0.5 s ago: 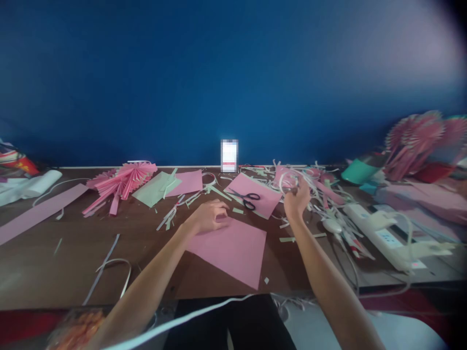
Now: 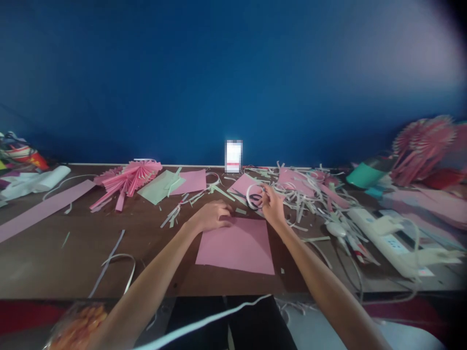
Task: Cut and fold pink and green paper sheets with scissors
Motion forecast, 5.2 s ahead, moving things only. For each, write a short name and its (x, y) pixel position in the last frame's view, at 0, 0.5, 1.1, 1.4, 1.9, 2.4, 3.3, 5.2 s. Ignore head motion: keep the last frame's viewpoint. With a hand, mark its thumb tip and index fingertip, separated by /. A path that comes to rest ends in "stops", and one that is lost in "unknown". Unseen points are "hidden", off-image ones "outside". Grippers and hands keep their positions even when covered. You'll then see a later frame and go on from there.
roll of white tape: (256, 196) (244, 202) (242, 201) (241, 198) (243, 196) (250, 198) (260, 217) (279, 225)
left hand: (233, 225)/(232, 220) (236, 213)/(237, 199) (232, 204)/(231, 206) (228, 203)/(228, 204) (229, 203)/(229, 205) (228, 201)/(224, 206) (214, 210)/(209, 213) (210, 211)/(207, 213)
right hand: (264, 193)/(259, 186) (256, 200)/(249, 193) (251, 200)/(247, 195) (237, 212)/(241, 203) (242, 208)/(242, 207) (245, 205)/(245, 204) (258, 215)/(249, 217) (273, 221)/(269, 225)

